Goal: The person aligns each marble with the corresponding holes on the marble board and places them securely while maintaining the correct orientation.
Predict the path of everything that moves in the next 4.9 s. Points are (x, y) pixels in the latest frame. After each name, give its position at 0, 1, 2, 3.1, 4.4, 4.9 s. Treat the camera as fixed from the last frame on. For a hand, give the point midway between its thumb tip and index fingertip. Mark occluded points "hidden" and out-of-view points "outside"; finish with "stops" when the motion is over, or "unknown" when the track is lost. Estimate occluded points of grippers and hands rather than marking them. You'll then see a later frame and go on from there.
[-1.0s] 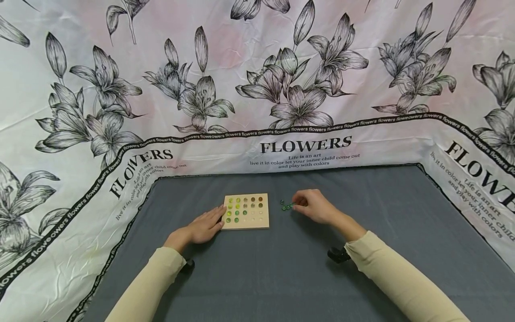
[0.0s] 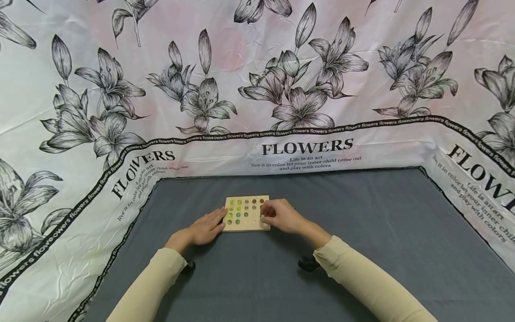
green glass marble: (262, 217) (247, 219) stops
right hand: (265, 217) (250, 219) (271, 216) (298, 207) stops

